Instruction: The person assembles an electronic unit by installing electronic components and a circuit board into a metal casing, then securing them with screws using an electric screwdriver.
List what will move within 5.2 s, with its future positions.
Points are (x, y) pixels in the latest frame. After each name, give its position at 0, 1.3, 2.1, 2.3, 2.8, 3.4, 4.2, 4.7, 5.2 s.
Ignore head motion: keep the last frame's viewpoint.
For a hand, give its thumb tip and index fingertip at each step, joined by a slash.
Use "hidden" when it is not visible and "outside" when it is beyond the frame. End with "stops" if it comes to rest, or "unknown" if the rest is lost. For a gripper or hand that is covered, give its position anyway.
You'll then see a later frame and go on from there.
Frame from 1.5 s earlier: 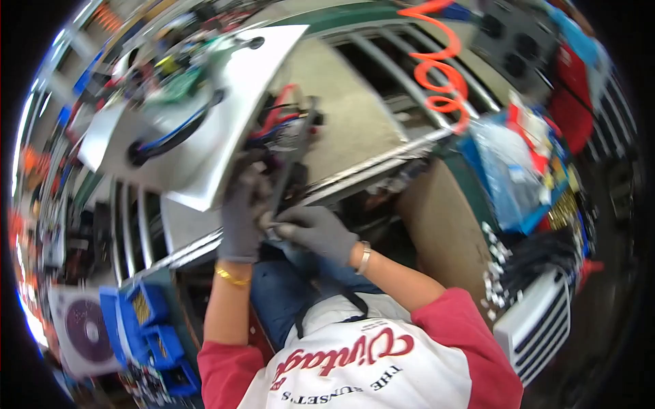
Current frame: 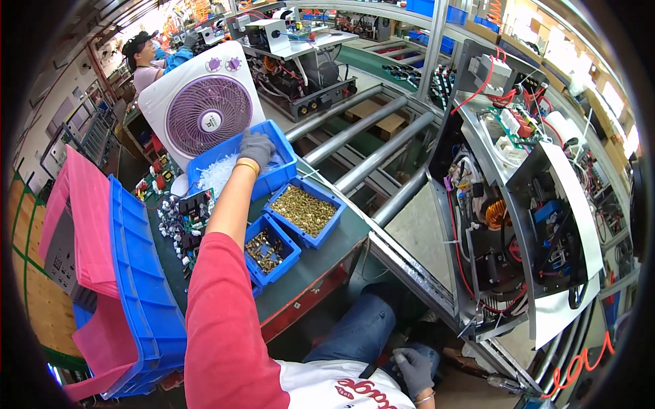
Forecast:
white cable tie: hidden (480, 347) hidden hidden hidden hidden hidden (510, 303) (518, 306)
left hand: (266, 156)/(270, 154) (480, 362)/(502, 334) (507, 311)/(506, 307) (511, 311)/(511, 306) (508, 303)/(507, 302) (506, 317)/(508, 309) (505, 313)/(495, 317) (517, 309)/(515, 314) (513, 297)/(516, 302)
right hand: (398, 357)/(395, 353) (497, 362)/(499, 350) (534, 289)/(533, 286) (533, 289)/(532, 285) (528, 284)/(528, 280) (528, 288)/(532, 281) (527, 289)/(529, 280) (527, 294)/(530, 290) (533, 316)/(538, 310)

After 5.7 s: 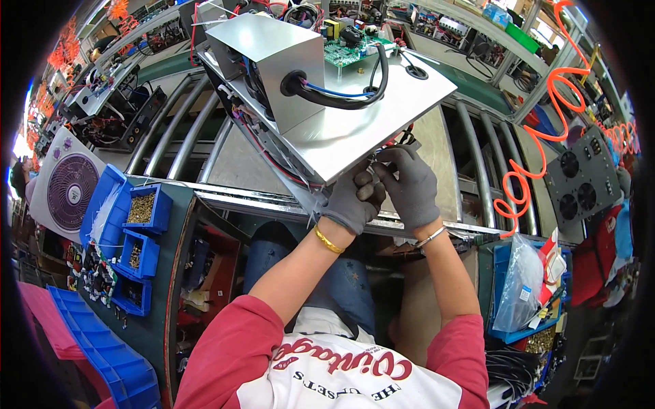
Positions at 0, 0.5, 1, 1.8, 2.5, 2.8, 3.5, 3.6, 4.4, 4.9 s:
white cable tie: (372, 164) (369, 170) (341, 197) (344, 192) (346, 187) (357, 177) (357, 177) (357, 177) (357, 177) hidden
orange-handled cutters: hidden hidden hidden hidden hidden hidden hidden (570, 280) (387, 223) (383, 191)
left hand: (359, 155)/(362, 162) (359, 170)/(371, 170) (308, 240)/(324, 235) (347, 173)/(354, 152) (306, 200)/(310, 189) (299, 216)/(302, 206) (332, 232)/(337, 219) (330, 234)/(337, 223) (366, 219)/(366, 208) (363, 193)/(371, 182)
right hand: (379, 166)/(383, 157) (377, 166)/(374, 159) (380, 163)/(379, 157) (365, 180)/(366, 172) (370, 167)/(363, 168) (518, 234)/(514, 223) (563, 292)/(564, 292) (572, 284)/(573, 287) (375, 247)/(382, 204) (379, 201)/(392, 171)

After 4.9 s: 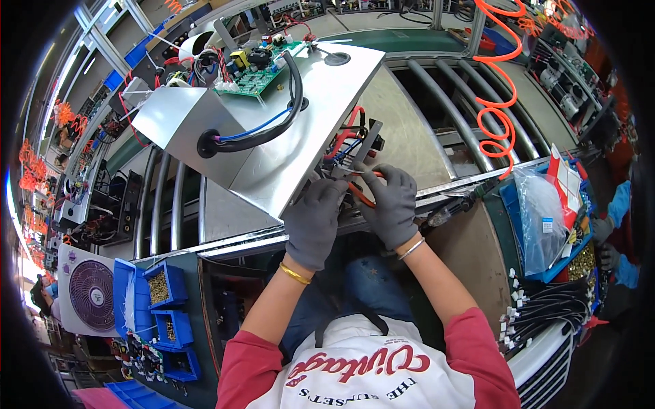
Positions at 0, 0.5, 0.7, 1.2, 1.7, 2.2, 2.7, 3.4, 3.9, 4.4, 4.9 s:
metal chassis with circuit boards: (261, 123) (261, 123) (261, 123) (261, 123) (261, 123) (261, 123) (261, 123) (261, 123) (261, 123) (264, 117) (231, 148)
orange-handled cutters: (360, 186) (356, 185) (352, 190) (369, 192) (367, 207) (350, 197) (416, 216) (497, 240) hidden hidden hidden
left hand: (338, 198)/(342, 185) (332, 193)/(339, 180) (335, 184)/(340, 174) (348, 187)/(356, 174) (316, 202)/(324, 194) (319, 220)/(330, 207) (301, 213)/(309, 206) (438, 184)/(426, 151) (318, 262)/(312, 249) (328, 220)/(323, 208) (262, 264)/(261, 257)
right hand: (362, 196)/(359, 164) (358, 194)/(358, 163) (354, 204)/(352, 177) (371, 199)/(372, 167) (370, 214)/(366, 187) (364, 205)/(343, 187) (345, 200)/(326, 187) (495, 239)/(504, 226) (428, 146)/(421, 138) (372, 110)/(369, 117) (362, 167)/(358, 178)

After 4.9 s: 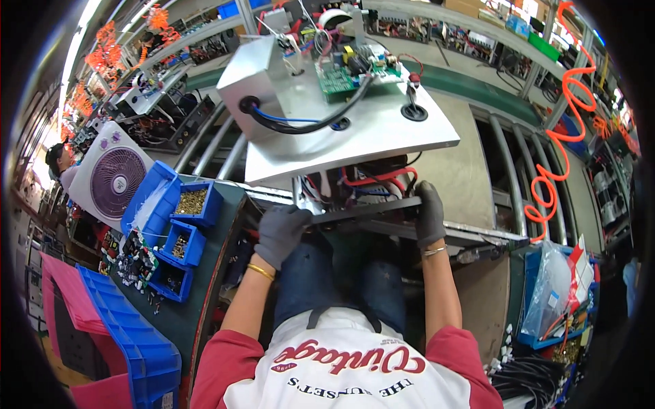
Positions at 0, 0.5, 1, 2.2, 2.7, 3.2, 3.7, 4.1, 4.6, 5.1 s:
metal chassis with circuit boards: (333, 112) (321, 143) (319, 151) (307, 109) stops
grey vented panel with circuit board: (74, 329) hidden hidden (90, 350) (90, 348) (86, 354) hidden hidden hidden hidden
pink foam sheet: hidden hidden hidden (129, 385) (133, 394) (177, 382) (169, 350) (125, 386) (125, 386) hidden
pink foam sheet: hidden hidden hidden (47, 329) (47, 329) (47, 329) (47, 329) (47, 324) (91, 372) (93, 370)
left hand: (305, 224)/(307, 218) (273, 242)/(276, 230) (289, 257)/(283, 242) (67, 331)/(61, 326) (71, 334)/(64, 326) (72, 357)/(66, 351) unknown
right hand: (426, 182)/(420, 190) (400, 223)/(397, 217) (406, 239)/(385, 235) (230, 314)/(234, 315) (140, 379)/(147, 370) (200, 363)/(203, 360) (197, 328)/(200, 326) (84, 345)/(104, 330) (147, 373)/(148, 370) (154, 362)/(156, 358)

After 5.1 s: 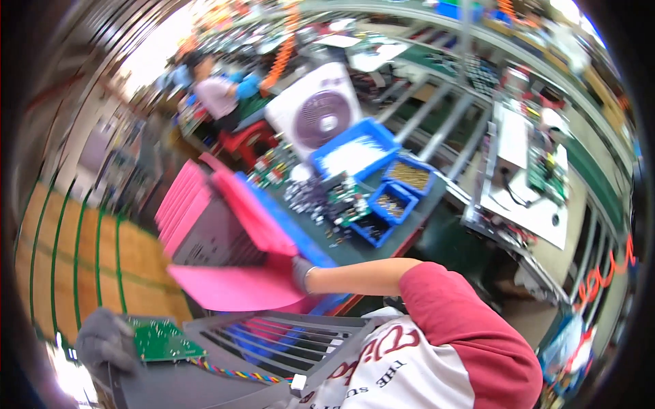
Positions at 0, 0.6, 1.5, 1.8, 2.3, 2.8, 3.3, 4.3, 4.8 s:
grey vented panel with circuit board: (241, 358) (571, 301) (608, 329) (597, 330) (580, 263) (556, 260) (558, 250) (550, 201) (534, 216)
pink foam sheet: (237, 286) hidden hidden hidden (228, 212) stops
left hand: (141, 378)/(128, 364) (447, 328)/(445, 284) (523, 315)/(532, 313) (517, 304)/(523, 295) (475, 289)/(474, 292) (466, 291)/(466, 290) (485, 281)/(484, 276) (500, 255)/(509, 237) (505, 252)/(510, 245)
right hand: (303, 285)/(301, 281) (413, 238)/(403, 230) (540, 316)/(532, 314) (522, 310)/(524, 302) (537, 305)/(540, 299) (538, 320)/(543, 311) (544, 310)/(548, 302) (572, 230)/(572, 220) (564, 221)/(563, 216)

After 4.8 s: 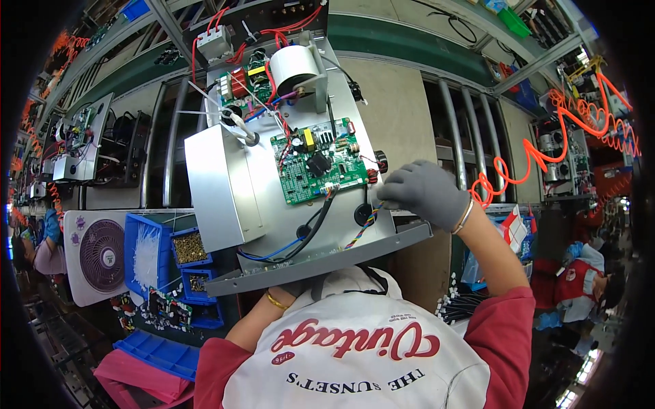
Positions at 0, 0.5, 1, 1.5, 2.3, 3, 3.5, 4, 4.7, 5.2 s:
grey vented panel with circuit board: (317, 263) (321, 269) (320, 272) (313, 271) (310, 263) (325, 264) (331, 254) stops
powered screwdriver with orange coiled hose: hidden hidden hidden hidden hidden hidden hidden (414, 271) (434, 222) (472, 257)
left hand: (330, 264)/(333, 249) (335, 267)/(339, 253) (338, 266)/(344, 253) (364, 250)/(375, 242) (374, 212)/(388, 208) (261, 274)/(268, 267) (215, 306)/(212, 306) (200, 287)/(201, 286) (151, 219)/(154, 208) (390, 76)/(384, 87)
right hand: (388, 204)/(382, 195) (364, 192)/(351, 182) (351, 193)/(346, 182) (348, 196)/(341, 187) (416, 197)/(419, 193) (419, 202)/(419, 190) (422, 230)/(420, 223) (404, 283)/(403, 276) (416, 237)/(406, 245) (439, 275)/(418, 262)

